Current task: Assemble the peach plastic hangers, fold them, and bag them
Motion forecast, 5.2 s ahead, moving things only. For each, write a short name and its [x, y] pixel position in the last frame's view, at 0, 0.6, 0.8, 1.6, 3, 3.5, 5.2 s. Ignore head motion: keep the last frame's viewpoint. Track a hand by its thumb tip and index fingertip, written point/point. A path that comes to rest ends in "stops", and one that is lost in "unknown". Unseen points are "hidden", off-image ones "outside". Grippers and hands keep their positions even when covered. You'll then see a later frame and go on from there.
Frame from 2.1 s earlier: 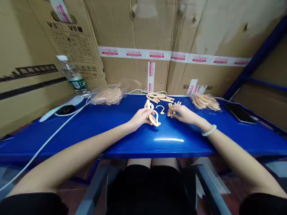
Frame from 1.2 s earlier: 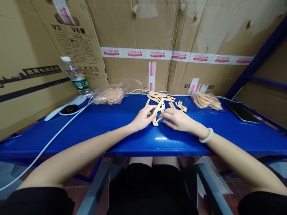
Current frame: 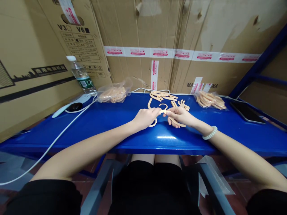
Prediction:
peach plastic folding hanger: [161, 115] [157, 115] [154, 115] [151, 111] [155, 111] [152, 111] [149, 107]
left hand: [159, 114]/[160, 113] [159, 113]/[158, 115] [159, 109]/[159, 113] [150, 103]/[152, 102] [163, 118]/[159, 117] [161, 117]/[158, 118] unknown
right hand: [165, 113]/[165, 117] [163, 116]/[165, 120] [170, 107]/[168, 112] [187, 103]/[181, 104] [162, 120]/[165, 118] [161, 121]/[163, 118] [187, 91]/[185, 95]

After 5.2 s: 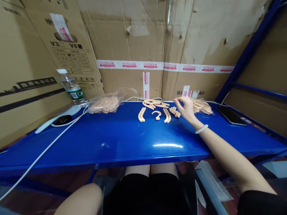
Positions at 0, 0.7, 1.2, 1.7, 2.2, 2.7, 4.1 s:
right hand: [175, 99]/[173, 103] [174, 100]/[173, 103] [175, 99]/[173, 103] [178, 116]/[173, 115] [174, 115]/[171, 111] [168, 116]/[168, 115] [175, 102]/[174, 105]

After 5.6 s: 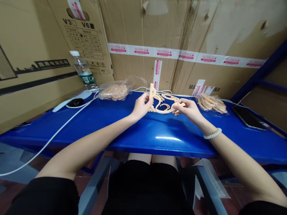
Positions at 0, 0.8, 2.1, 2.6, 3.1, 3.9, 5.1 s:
peach plastic folding hanger: [161, 104] [167, 114] [158, 122] [155, 120] [156, 119] [158, 113] [159, 114]
left hand: [153, 98]/[154, 98] [169, 113]/[162, 114] [167, 117]/[163, 123] [166, 111]/[166, 115] [164, 110]/[165, 110] [158, 99]/[164, 103] [161, 107]/[159, 112]
right hand: [172, 105]/[175, 106] [172, 110]/[173, 107] [173, 112]/[168, 116] [188, 103]/[188, 103] [189, 106]/[191, 105] [162, 126]/[159, 123] [182, 103]/[180, 101]

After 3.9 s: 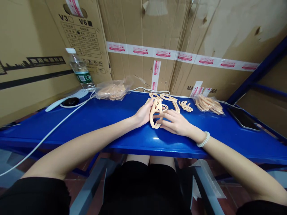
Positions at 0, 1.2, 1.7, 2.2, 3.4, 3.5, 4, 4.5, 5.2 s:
peach plastic folding hanger: [156, 113] [157, 114] [161, 120] [160, 119] [159, 107] [160, 107] [162, 110] [160, 114] [159, 114]
left hand: [157, 99]/[162, 104] [160, 108]/[157, 113] [166, 115]/[163, 118] [166, 114]/[162, 117] [159, 108]/[160, 103] [159, 108]/[161, 103] [159, 106]/[160, 104] [160, 113]/[163, 109] [161, 113]/[157, 113]
right hand: [161, 126]/[157, 123] [181, 104]/[179, 102] [184, 111]/[179, 113] [185, 111]/[179, 114] [168, 116]/[160, 104] [168, 115]/[162, 103] [173, 107]/[170, 102] [166, 114]/[162, 108] [166, 113]/[165, 117]

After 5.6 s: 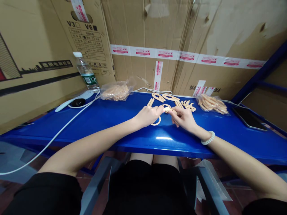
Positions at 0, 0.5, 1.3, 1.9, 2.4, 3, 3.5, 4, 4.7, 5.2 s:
peach plastic folding hanger: [161, 113] [159, 112] [154, 108] [143, 95] [148, 102] [154, 101] [152, 103] [150, 99] [140, 104] [144, 105]
left hand: [163, 112]/[161, 111] [163, 110]/[164, 110] [155, 101]/[156, 102] [142, 88]/[145, 88] [149, 97]/[151, 94] [151, 95]/[149, 81] [158, 107]/[160, 108] [156, 106]/[157, 110] [145, 106]/[148, 108] [149, 106]/[151, 105]
right hand: [169, 112]/[169, 116] [167, 115]/[170, 117] [195, 97]/[194, 97] [193, 104]/[186, 101] [153, 116]/[150, 107] [163, 107]/[163, 105] [161, 109]/[162, 109] [160, 111]/[162, 111] [166, 108]/[165, 109] [166, 109]/[165, 110]

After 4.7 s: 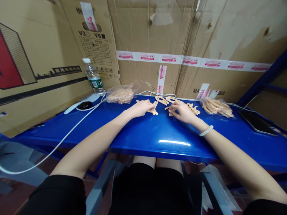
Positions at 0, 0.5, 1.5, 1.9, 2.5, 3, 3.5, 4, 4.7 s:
peach plastic folding hanger: [144, 107] [148, 109] [156, 109] [154, 109] [155, 109] [155, 109] [155, 109] [155, 109] hidden
peach plastic folding hanger: [162, 100] [162, 100] [162, 100] [162, 100] [162, 100] [162, 100] [162, 100] [165, 100] [172, 99]
left hand: [149, 109]/[152, 111] [153, 110]/[155, 109] [158, 116]/[159, 114] [157, 114]/[157, 112] [157, 114]/[158, 111] [158, 113]/[158, 113] [161, 104]/[164, 100] [169, 105]/[170, 102] [172, 98]/[172, 95]
right hand: [170, 111]/[169, 112] [170, 112]/[169, 113] [197, 117]/[189, 112] [197, 115]/[189, 110] [183, 117]/[181, 112] [168, 114]/[166, 115] [179, 101]/[176, 99] [183, 101]/[180, 102] [171, 106]/[171, 96]

